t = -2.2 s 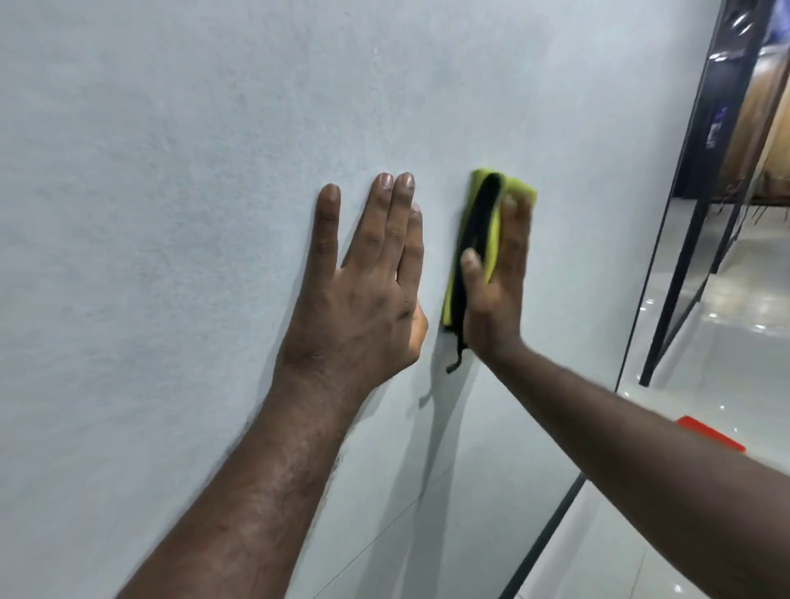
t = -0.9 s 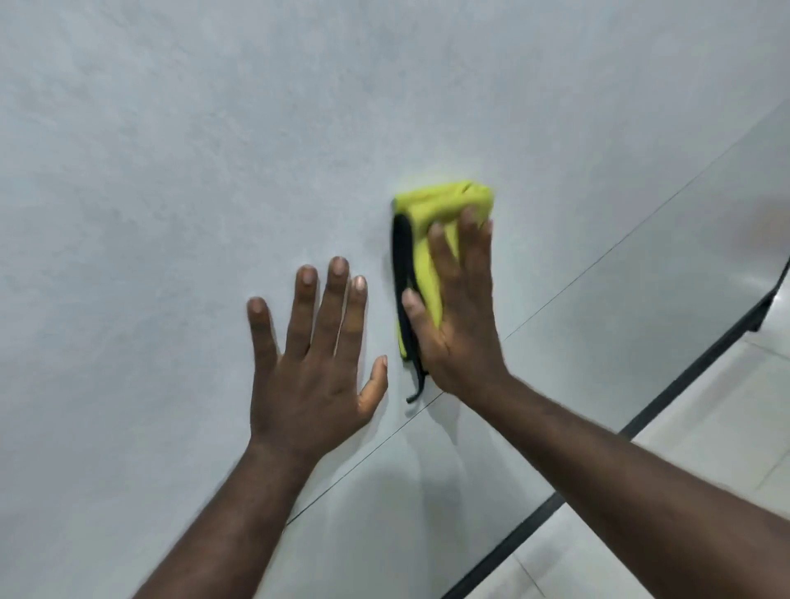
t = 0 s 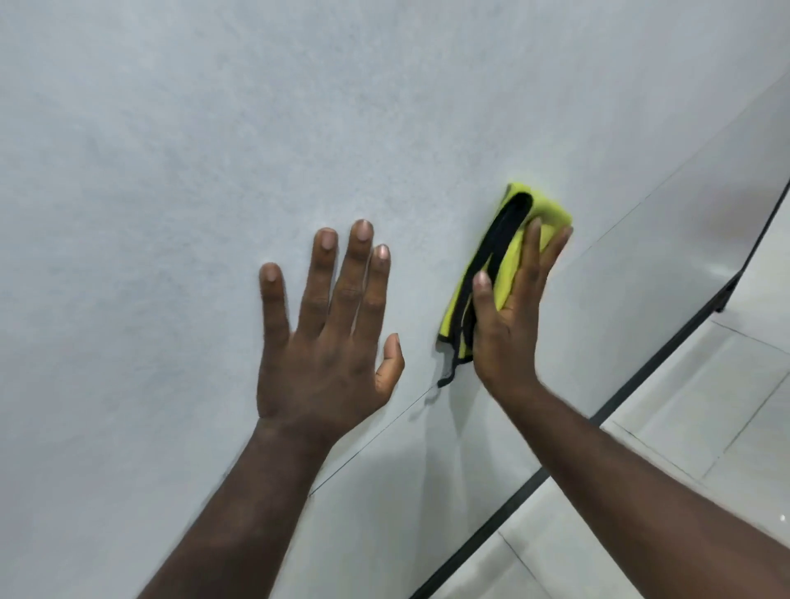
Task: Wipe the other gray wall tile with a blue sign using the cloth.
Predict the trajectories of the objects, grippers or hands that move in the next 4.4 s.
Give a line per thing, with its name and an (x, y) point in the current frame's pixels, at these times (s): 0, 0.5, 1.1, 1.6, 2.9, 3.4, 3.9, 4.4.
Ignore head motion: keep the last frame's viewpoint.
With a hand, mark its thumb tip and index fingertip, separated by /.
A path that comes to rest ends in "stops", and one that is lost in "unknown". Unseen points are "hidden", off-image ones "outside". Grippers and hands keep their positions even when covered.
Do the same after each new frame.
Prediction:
yellow cloth with black trim: (501, 269) (394, 169) (239, 168) (115, 266) (445, 360) (451, 387) (437, 402) (430, 406)
left hand: (379, 322)/(367, 244) (138, 342)/(2, 225) outside outside (297, 398)/(287, 335) (298, 398)/(292, 338) (297, 395)/(291, 335) (285, 401)/(288, 340)
right hand: (490, 265)/(543, 220) (339, 193)/(392, 95) (156, 159)/(213, 19) (109, 298)/(72, 177) (436, 357)/(488, 318) (442, 375)/(492, 353) (431, 390)/(480, 363) (420, 396)/(472, 363)

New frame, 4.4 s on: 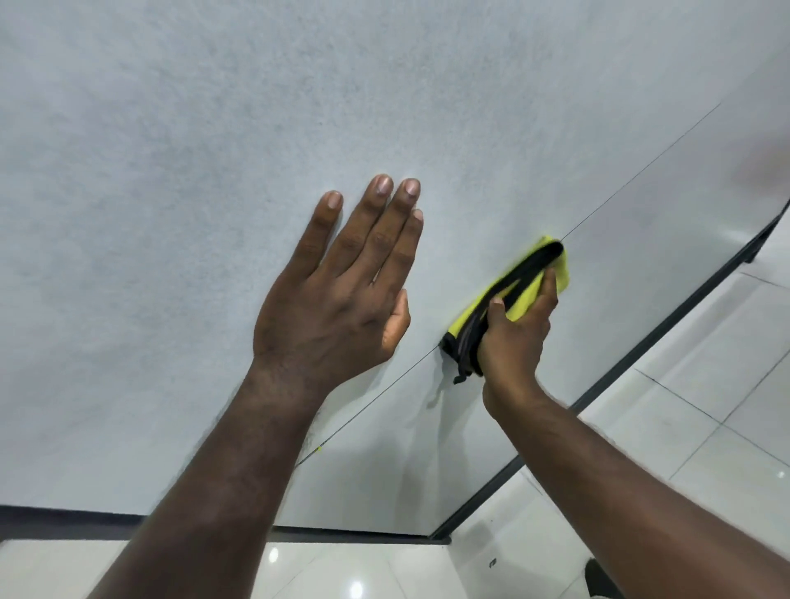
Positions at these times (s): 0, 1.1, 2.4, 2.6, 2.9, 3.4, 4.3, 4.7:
yellow cloth with black trim: (506, 304) (130, 112) (447, 347) (462, 331) (495, 301) (404, 328) outside outside
left hand: (386, 272)/(402, 195) outside (256, 355)/(222, 284) (267, 356)/(262, 297) (269, 354)/(264, 295) (252, 368)/(241, 300) outside outside
right hand: (497, 294)/(552, 258) (121, 192)/(87, 34) (442, 332)/(494, 299) (458, 327)/(507, 302) (488, 303)/(536, 280) (405, 336)/(457, 300) (21, 396)/outside outside

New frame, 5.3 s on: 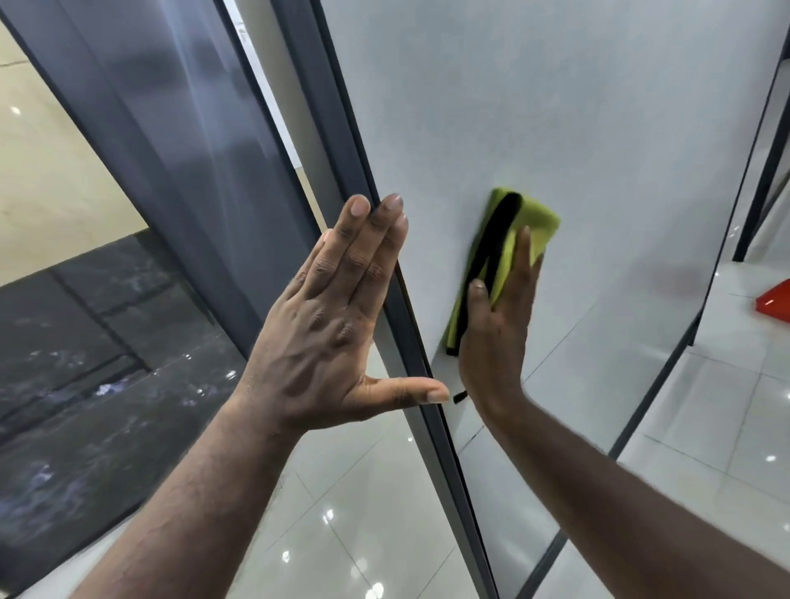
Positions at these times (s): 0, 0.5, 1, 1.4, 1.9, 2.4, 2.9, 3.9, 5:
yellow cloth with black trim: (501, 266) (488, 394) (471, 424) (530, 375) (525, 309) (582, 319) (576, 328) (534, 303) (480, 328)
left hand: (449, 378)/(388, 221) (457, 339)/(411, 254) (435, 356)/(422, 293) (427, 362)/(434, 299) (480, 320)/(500, 234) (522, 294)/(543, 227) (519, 301)/(535, 240) (448, 285)/(457, 202) (440, 296)/(452, 232)
right hand: (465, 297)/(503, 241) (468, 407)/(500, 363) (467, 447)/(493, 404) (523, 383)/(553, 350) (527, 338)/(547, 283) (569, 315)/(598, 280) (574, 335)/(601, 310) (523, 328)/(541, 275) (473, 385)/(486, 321)

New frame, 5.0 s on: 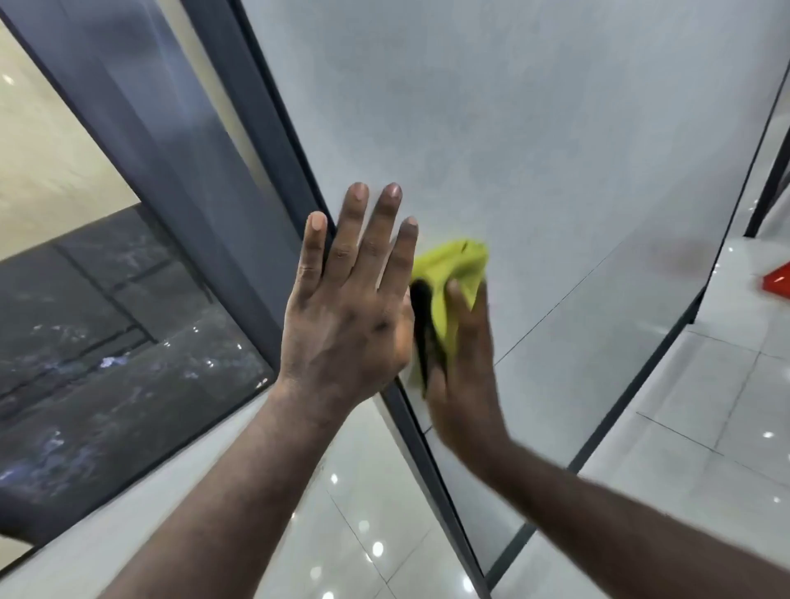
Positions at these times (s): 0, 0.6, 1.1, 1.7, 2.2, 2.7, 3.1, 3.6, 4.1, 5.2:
yellow cloth with black trim: (444, 306) (570, 175) outside (584, 84) (596, 168) (668, 207) outside outside outside outside
left hand: (394, 274)/(404, 208) (456, 202)/(449, 119) (427, 167)/(355, 71) (491, 158)/(481, 46) (581, 130)/(596, 48) (656, 194)/(652, 165) outside/(780, 149) outside outside outside
right hand: (437, 363)/(449, 299) (534, 202)/(566, 136) (464, 68)/outside (575, 107)/(602, 23) (619, 182)/(631, 125) (668, 198)/(688, 165) outside outside outside outside

